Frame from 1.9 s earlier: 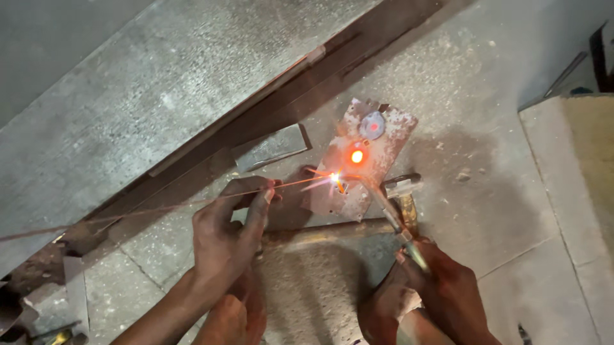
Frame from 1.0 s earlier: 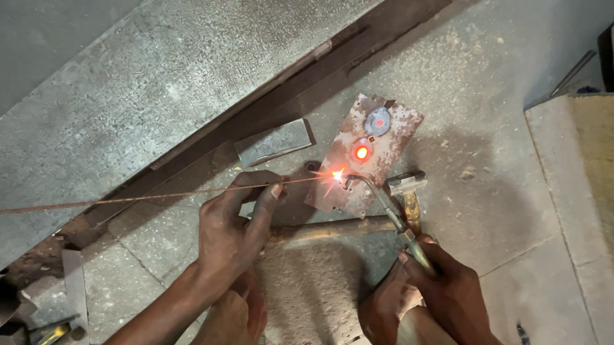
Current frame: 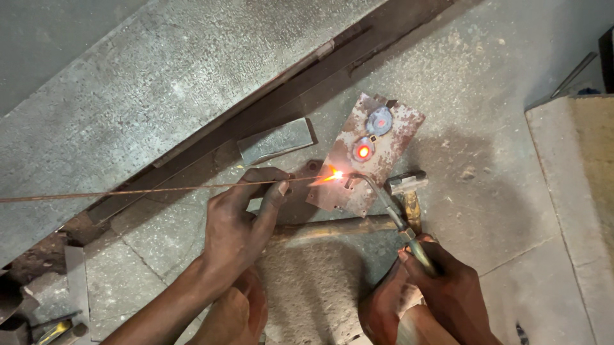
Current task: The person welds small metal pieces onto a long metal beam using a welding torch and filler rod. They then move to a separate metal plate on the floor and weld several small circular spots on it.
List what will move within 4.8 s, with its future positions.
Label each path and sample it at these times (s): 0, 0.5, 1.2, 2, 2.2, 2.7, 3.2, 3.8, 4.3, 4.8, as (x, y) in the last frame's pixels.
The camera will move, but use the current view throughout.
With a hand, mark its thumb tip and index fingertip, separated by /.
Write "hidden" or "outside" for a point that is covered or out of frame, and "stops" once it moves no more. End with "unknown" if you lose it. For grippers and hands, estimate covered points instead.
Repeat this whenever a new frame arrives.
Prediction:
gas welding torch: (403, 226) (403, 227) (404, 228) (403, 228) (403, 228) (401, 228) (401, 229) (437, 243) stops
thin copper-colored filler rod: (168, 189) (171, 190) (177, 188) (177, 187) (176, 187) (176, 186) (174, 188) (176, 198) (207, 190) (210, 192)
left hand: (282, 187)/(283, 175) (280, 187)/(280, 177) (279, 184)/(280, 175) (279, 184)/(279, 176) (278, 185)/(279, 177) (278, 185)/(279, 177) (278, 184)/(279, 176) (284, 189)/(287, 177) (322, 190)/(326, 183) (321, 189)/(325, 179)
right hand: (405, 258)/(411, 253) (405, 257)/(412, 253) (407, 257)/(411, 253) (405, 257)/(410, 252) (405, 258)/(409, 252) (404, 257)/(407, 252) (403, 258)/(408, 254) (433, 275)/(441, 264) (434, 271)/(442, 263) (437, 280)/(437, 264)

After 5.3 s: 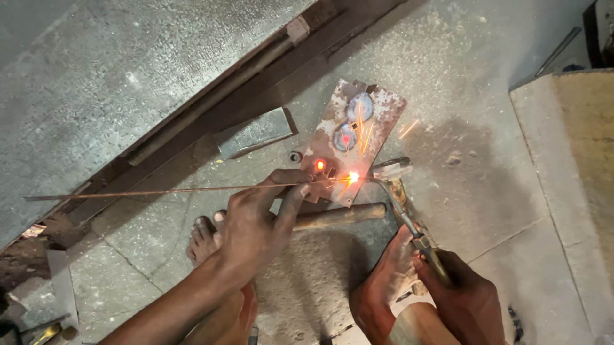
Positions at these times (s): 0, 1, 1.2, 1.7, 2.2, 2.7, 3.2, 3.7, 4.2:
thin copper-colored filler rod: (187, 190) (195, 188) (194, 190) (181, 191) (179, 191) (182, 191) (185, 187) (185, 184) (148, 168)
left hand: (302, 188)/(307, 179) (296, 188)/(296, 175) (296, 188)/(298, 176) (288, 185)/(286, 175) (285, 186)/(286, 175) (284, 186)/(286, 177) (285, 184)/(285, 175) (285, 182)/(287, 173) (166, 163)/(175, 162)

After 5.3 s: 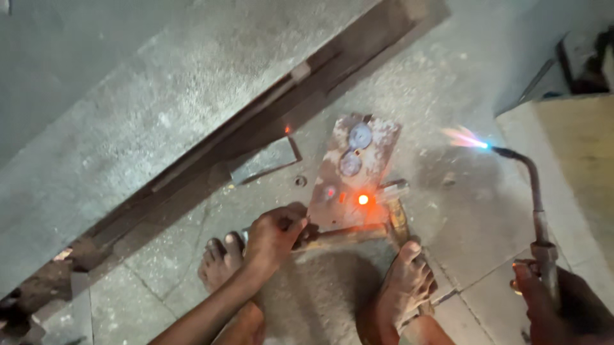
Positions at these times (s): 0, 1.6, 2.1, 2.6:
left hand: (305, 219)/(302, 221) outside outside outside

